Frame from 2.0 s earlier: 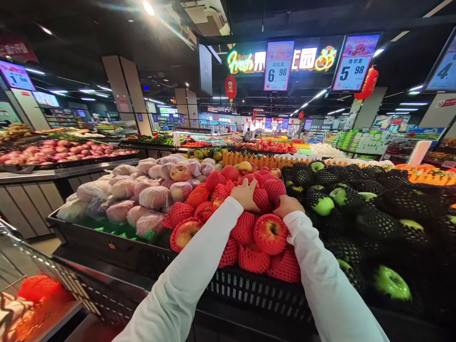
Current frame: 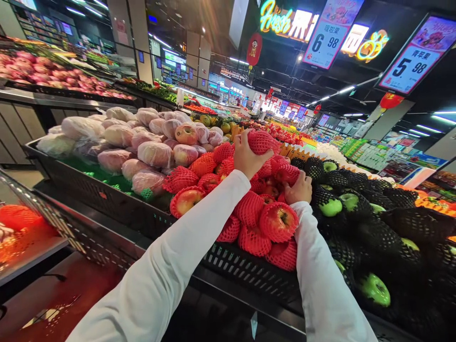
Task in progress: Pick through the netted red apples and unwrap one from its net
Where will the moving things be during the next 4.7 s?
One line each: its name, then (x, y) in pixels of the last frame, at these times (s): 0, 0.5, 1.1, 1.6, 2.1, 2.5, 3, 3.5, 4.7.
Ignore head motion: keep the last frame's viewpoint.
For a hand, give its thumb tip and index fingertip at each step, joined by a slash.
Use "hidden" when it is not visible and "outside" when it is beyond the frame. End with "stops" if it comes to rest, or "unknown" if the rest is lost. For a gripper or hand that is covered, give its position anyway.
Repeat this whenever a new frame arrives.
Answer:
red apple in red foam net: (261, 143) (262, 143) (262, 144) (263, 145) (265, 145) (265, 146) (276, 155) (276, 168) (276, 188)
red-yellow apple: hidden hidden hidden hidden hidden hidden (273, 184) hidden (300, 174)
left hand: (267, 152)/(254, 131) (268, 152)/(255, 131) (268, 152)/(255, 132) (269, 154)/(256, 133) (268, 153)/(256, 133) (269, 154)/(257, 133) (276, 166)/(273, 140) (274, 180)/(276, 156) (272, 141)/(269, 137)
right hand: (286, 183)/(298, 172) (268, 189)/(271, 187) (272, 197)/(274, 188) (270, 201)/(270, 186) (271, 194)/(270, 182) (269, 199)/(270, 184) (271, 194)/(280, 177) unknown

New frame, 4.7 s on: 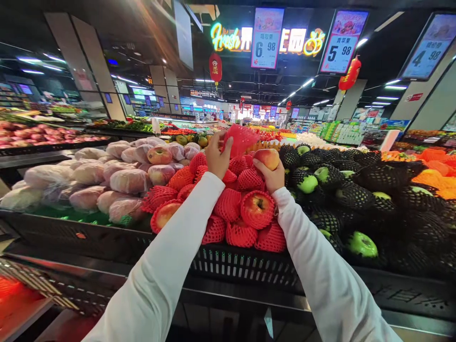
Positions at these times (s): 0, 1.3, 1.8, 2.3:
red-yellow apple: (267, 160) (260, 165) (256, 161) (259, 161)
loose red foam net: (239, 141) (256, 161) (248, 153) (256, 157)
left hand: (233, 137)/(230, 135) (258, 165)/(255, 160) unknown
right hand: (252, 160)/(263, 155) (243, 174)/(253, 154) (240, 173)/(257, 147) (246, 170)/(258, 151)

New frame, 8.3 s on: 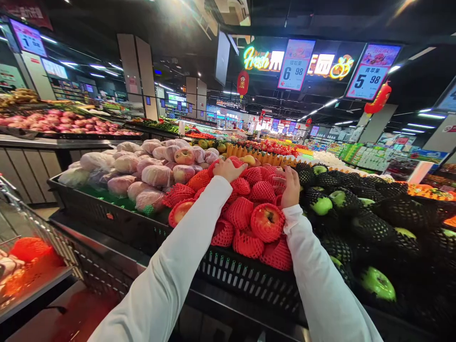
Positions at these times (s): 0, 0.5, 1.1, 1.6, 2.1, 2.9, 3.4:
red-yellow apple: (279, 183) (271, 175) (274, 179) stops
loose red foam net: (279, 181) (268, 167) (274, 176) stops
red apple in red foam net: (235, 165) (229, 166) (230, 168) (247, 161) (244, 176) (243, 159) (247, 161)
left hand: (247, 170)/(233, 165) (264, 165)/(264, 164) (233, 194)/(230, 181) (256, 166)/(253, 149) (248, 193)/(243, 163) (242, 168)/(245, 150) (249, 162)/(246, 150)
right hand: (288, 166)/(284, 168) (269, 173)/(274, 167) (273, 175)/(280, 177) stops

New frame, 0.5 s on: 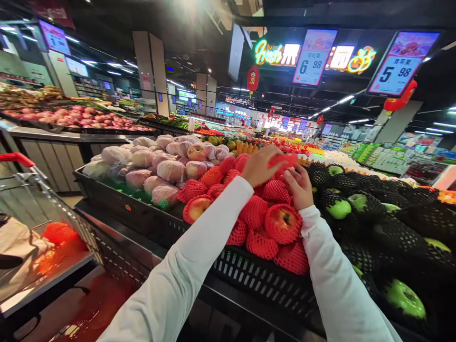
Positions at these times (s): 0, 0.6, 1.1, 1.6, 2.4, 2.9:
loose red foam net: (285, 165) (290, 175) stops
red apple in red foam net: (244, 163) (244, 166) (261, 158) (259, 174) (258, 156) (261, 159)
left hand: (280, 163)/(281, 162) (247, 192)/(242, 178) (270, 164)/(267, 147) (262, 192)/(256, 160) (255, 166)/(259, 148) (263, 160)/(260, 147)
right hand: (287, 172)/(291, 166) (289, 174)/(296, 176) stops

